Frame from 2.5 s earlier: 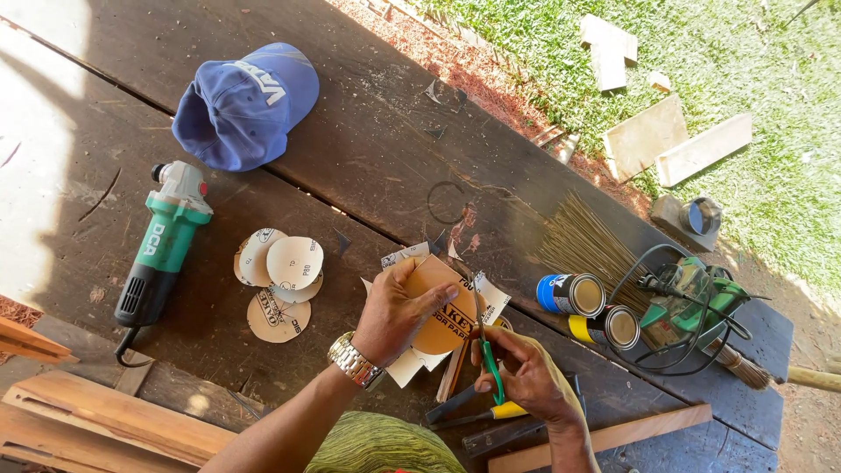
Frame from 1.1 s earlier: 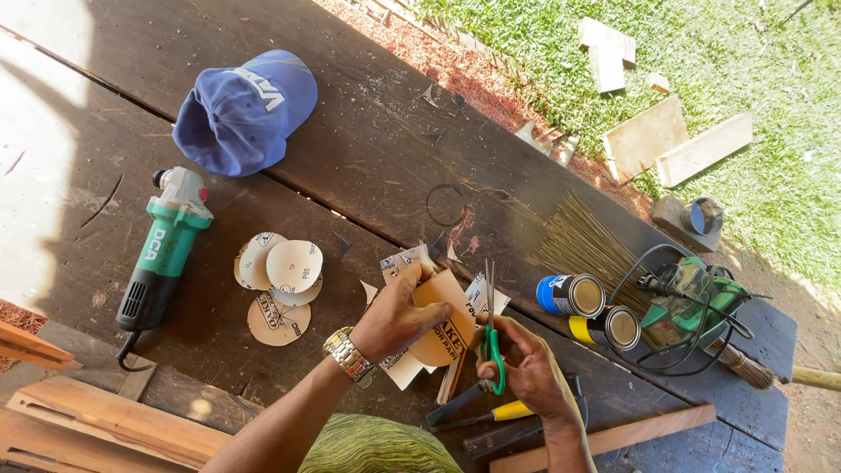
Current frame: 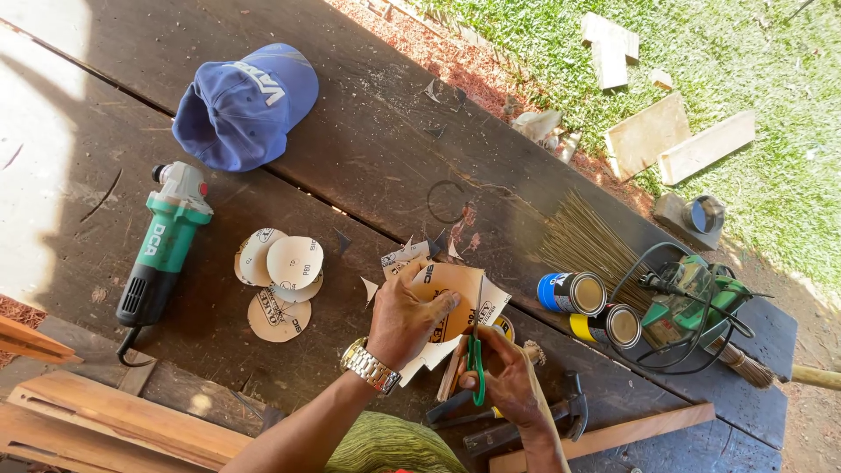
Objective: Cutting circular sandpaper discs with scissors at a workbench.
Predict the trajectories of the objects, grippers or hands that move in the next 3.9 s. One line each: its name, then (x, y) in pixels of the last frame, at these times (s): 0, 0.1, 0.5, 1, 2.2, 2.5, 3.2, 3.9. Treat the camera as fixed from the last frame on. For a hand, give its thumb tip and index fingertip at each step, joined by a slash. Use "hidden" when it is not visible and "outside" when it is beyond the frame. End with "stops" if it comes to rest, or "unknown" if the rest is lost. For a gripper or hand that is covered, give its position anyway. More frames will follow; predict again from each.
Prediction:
sandpaper piece with black print: (448, 301) (448, 301) (450, 301) (451, 305) (446, 311) (445, 313) (441, 313) (435, 316)
left hand: (456, 296)/(448, 281) (456, 296)/(448, 281) (459, 297)/(450, 280) (463, 303)/(457, 282) (462, 315)/(455, 292) (464, 320)/(458, 295) (462, 309)/(459, 298) (457, 315)/(452, 303)
right hand: (467, 368)/(466, 331) (466, 369)/(468, 329) (467, 369)/(466, 331) (472, 370)/(472, 331) (479, 383)/(471, 335) stops

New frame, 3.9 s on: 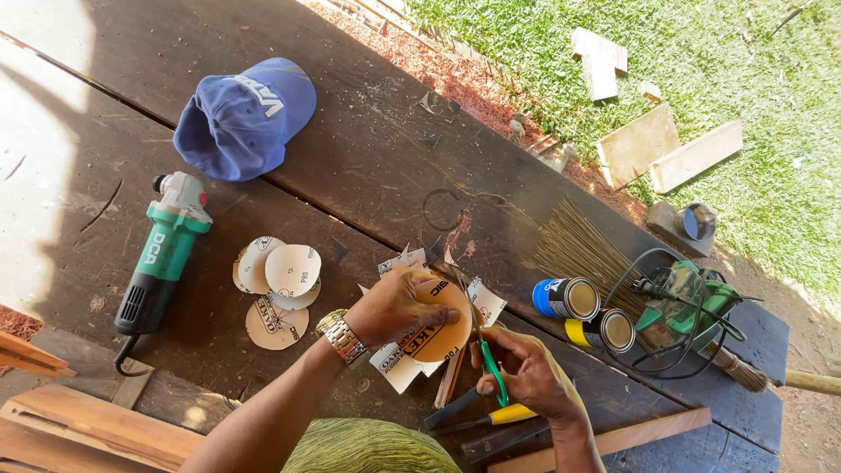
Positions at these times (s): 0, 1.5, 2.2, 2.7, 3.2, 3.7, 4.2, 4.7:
green-handled scissors: (485, 349) (496, 349) (488, 386) (477, 359) (483, 351) stops
sandpaper piece with black print: (435, 319) (294, 275) stops
sandpaper piece with black print: (398, 364) (398, 364) (379, 366) (453, 313) (465, 299) stops
left hand: (456, 317)/(452, 305) (269, 246)/(259, 226) (372, 335)/(362, 334) (443, 315)/(438, 305) (463, 306)/(460, 291) (462, 306)/(456, 299) stops
right hand: (482, 382)/(471, 336) (487, 365)/(492, 328) (474, 391)/(480, 371) (465, 390)/(464, 339) (471, 378)/(471, 335) (471, 369)/(474, 330) (481, 373)/(479, 335) (485, 372)/(480, 333)

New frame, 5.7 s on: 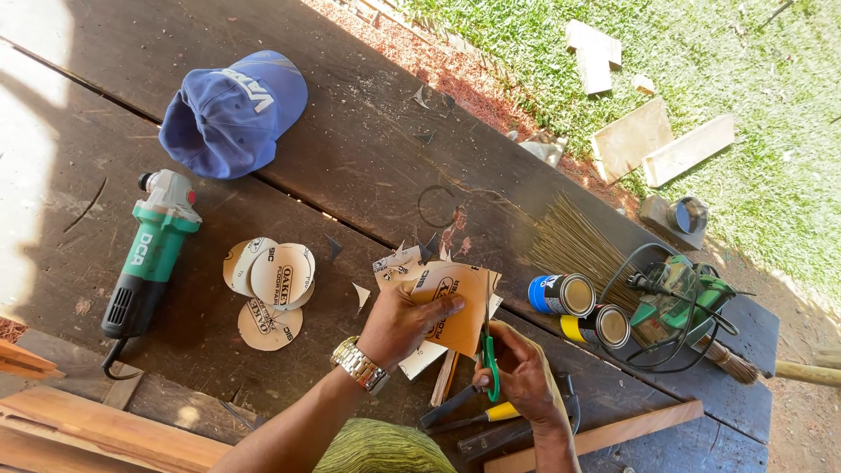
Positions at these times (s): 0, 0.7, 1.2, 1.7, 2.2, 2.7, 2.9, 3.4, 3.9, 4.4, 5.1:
sandpaper piece with black print: (453, 305) (455, 311) (452, 312) (450, 317) (446, 319) (442, 317) (443, 319) (439, 323) (434, 324) (429, 325) (422, 326)
left hand: (459, 304)/(459, 299) (459, 309)/(461, 304) (458, 310)/(461, 307) (461, 318)/(457, 317) (457, 319)/(457, 311) (455, 322)/(449, 320) (456, 325)/(449, 324) (459, 309)/(448, 318) (454, 310)/(448, 315) (452, 311)/(441, 328) (448, 321)/(441, 330)
right hand: (476, 368)/(477, 329) (484, 380)/(481, 329) (486, 379)/(479, 331) (485, 381)/(483, 334) (491, 384)/(485, 330) (498, 375)/(482, 329) (501, 374)/(485, 328) (497, 386)/(486, 338) (499, 379)/(482, 335) (495, 379)/(478, 336) (489, 379)/(476, 336)

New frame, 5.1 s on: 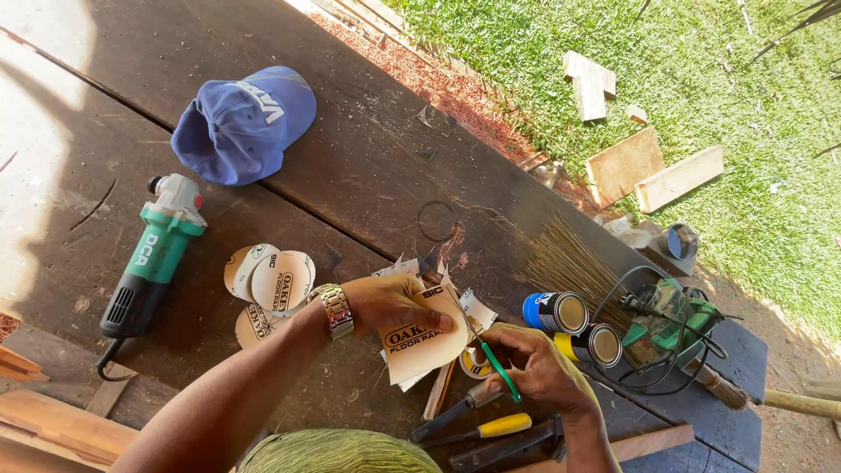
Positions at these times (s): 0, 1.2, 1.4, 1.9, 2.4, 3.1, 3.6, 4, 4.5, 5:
sandpaper piece with black print: (422, 331) (416, 333) (427, 325) (433, 308) (430, 311) (429, 321) (425, 323) stops
left hand: (449, 326)/(440, 336) (440, 342)/(440, 344) (435, 300)/(444, 283) (440, 293)/(441, 298) (439, 296)/(441, 296) (447, 312)/(449, 311) (445, 315)/(444, 307) (446, 320)/(445, 316) (441, 324)/(439, 323) (441, 322)/(436, 317)
right hand: (487, 384)/(474, 344) (476, 400)/(470, 352) (485, 381)/(470, 343) (476, 371)/(469, 342) (474, 376)/(468, 343) (480, 383)/(472, 338) (483, 383)/(471, 339) (487, 383)/(471, 344) (481, 391)/(469, 346) (474, 375)/(466, 338)

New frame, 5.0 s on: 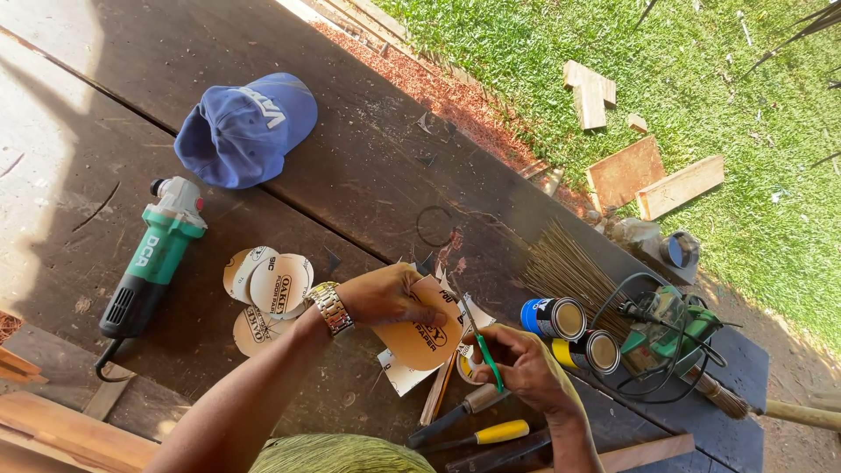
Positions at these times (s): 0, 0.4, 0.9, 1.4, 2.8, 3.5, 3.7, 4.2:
green-handled scissors: (480, 342) (475, 317) (478, 341) (468, 351) (475, 353) stops
sandpaper piece with black print: (420, 325) (439, 318) (438, 306) (443, 306) (449, 312) stops
left hand: (441, 324)/(436, 319) (428, 312)/(437, 289) (448, 312)/(441, 300) (452, 310)/(445, 297) (459, 320)/(452, 301) stops
right hand: (473, 376)/(466, 340) (452, 343)/(462, 312) (463, 367)/(461, 333) (461, 370)/(455, 341) (467, 373)/(464, 341) (468, 377)/(468, 341) (466, 384)/(467, 345) (473, 375)/(470, 343)

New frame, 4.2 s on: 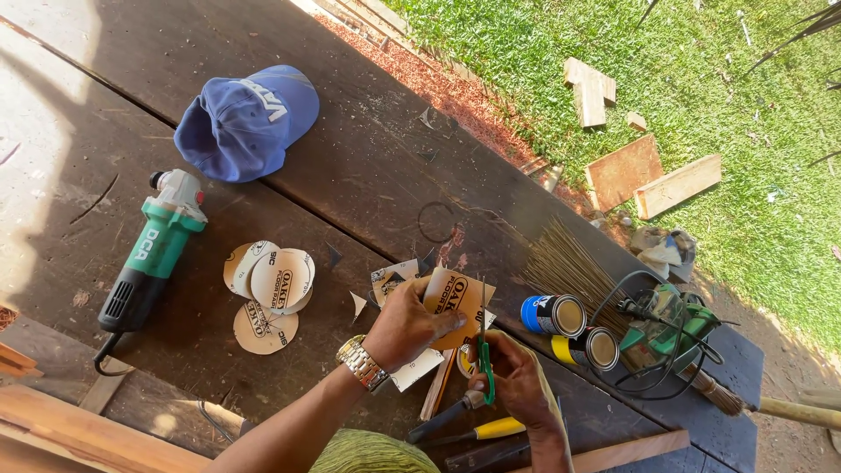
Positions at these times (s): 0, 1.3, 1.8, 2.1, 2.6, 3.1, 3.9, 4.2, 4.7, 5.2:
green-handled scissors: (484, 349) (485, 349) (486, 349) (487, 349) (487, 348) (498, 334) (481, 337) (475, 351) stops
sandpaper piece with black print: (455, 309) (448, 315) (444, 316) (441, 319) (440, 322) (455, 349) (443, 316) stops
left hand: (465, 319)/(458, 300) (461, 323)/(454, 312) (462, 326)/(454, 311) (455, 329)/(450, 314) (457, 334)/(454, 318) (467, 364)/(461, 344) (453, 294)/(457, 294) stops
right hand: (475, 370)/(472, 338) (477, 379)/(472, 347) (478, 378)/(472, 343) (483, 380)/(473, 338) (482, 377)/(474, 338) (493, 363)/(485, 323) (467, 363)/(470, 321) (466, 376)/(469, 335) (465, 378)/(461, 339) (470, 378)/(464, 341)

